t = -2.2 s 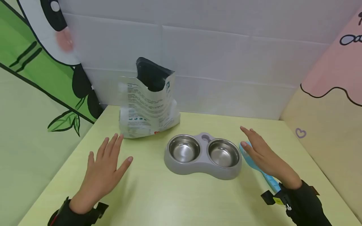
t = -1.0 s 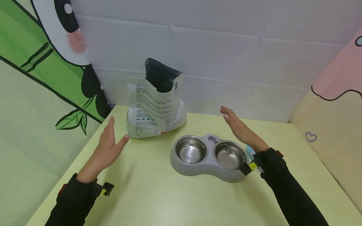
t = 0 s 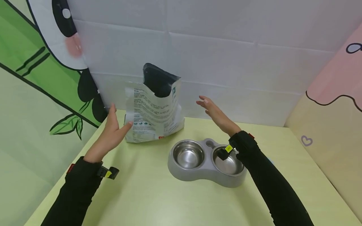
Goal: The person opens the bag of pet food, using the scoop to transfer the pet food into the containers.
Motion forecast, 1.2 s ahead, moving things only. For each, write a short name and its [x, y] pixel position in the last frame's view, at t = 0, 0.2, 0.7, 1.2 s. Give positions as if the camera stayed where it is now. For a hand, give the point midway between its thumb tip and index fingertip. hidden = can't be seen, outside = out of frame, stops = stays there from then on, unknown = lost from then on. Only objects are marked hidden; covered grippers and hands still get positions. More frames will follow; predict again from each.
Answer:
left hand: [117, 112] [117, 108] [116, 99] [125, 92]
right hand: [198, 100] [194, 97] [185, 93] [176, 84]

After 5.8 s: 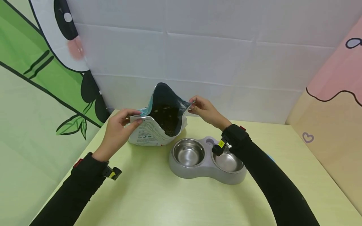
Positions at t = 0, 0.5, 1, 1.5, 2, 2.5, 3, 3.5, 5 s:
right hand: [185, 107] [186, 109] [188, 111] [188, 110] [206, 110] [224, 118] [238, 127] [248, 134] [274, 174]

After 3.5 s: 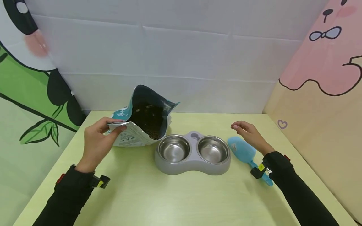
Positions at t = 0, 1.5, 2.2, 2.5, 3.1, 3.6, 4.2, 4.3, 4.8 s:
blue plastic scoop: [246, 155] [246, 155] [248, 150] [249, 150] [254, 146] [256, 125] [248, 110] [247, 109] [237, 100]
right hand: [228, 127] [253, 161] [249, 169] [250, 170] [255, 165] [252, 150] [246, 145] [245, 145] [239, 144]

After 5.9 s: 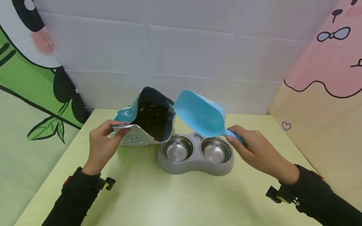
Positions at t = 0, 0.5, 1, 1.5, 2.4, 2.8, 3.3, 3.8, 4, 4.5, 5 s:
blue plastic scoop: [206, 118] [196, 119] [189, 118] [180, 114] [178, 105] [176, 102] [167, 103] [163, 105] [162, 106] [161, 108] [158, 113]
right hand: [222, 138] [212, 135] [204, 131] [196, 126] [194, 116] [191, 115] [178, 115] [172, 110] [170, 111] [169, 111] [162, 114]

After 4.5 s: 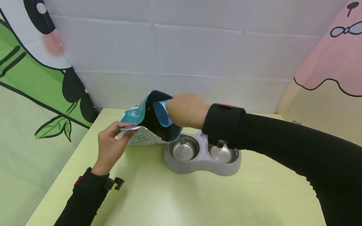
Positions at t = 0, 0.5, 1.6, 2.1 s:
blue plastic scoop: [163, 112] [160, 117] [167, 125] hidden
right hand: [171, 116] [165, 118] [160, 116] unknown

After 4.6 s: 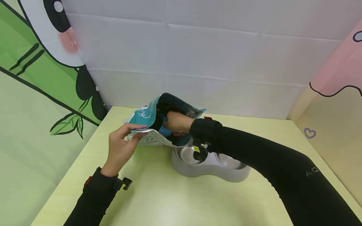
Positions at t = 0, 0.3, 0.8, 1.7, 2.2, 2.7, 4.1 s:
blue plastic scoop: [165, 129] [164, 128] [162, 124] [161, 122] [159, 122] [157, 127] hidden
left hand: [140, 131] [141, 131] [141, 130] [140, 130] [137, 132] [133, 134] unknown
right hand: [163, 127] [164, 127] [162, 126] [162, 122] [161, 126] [160, 133] unknown

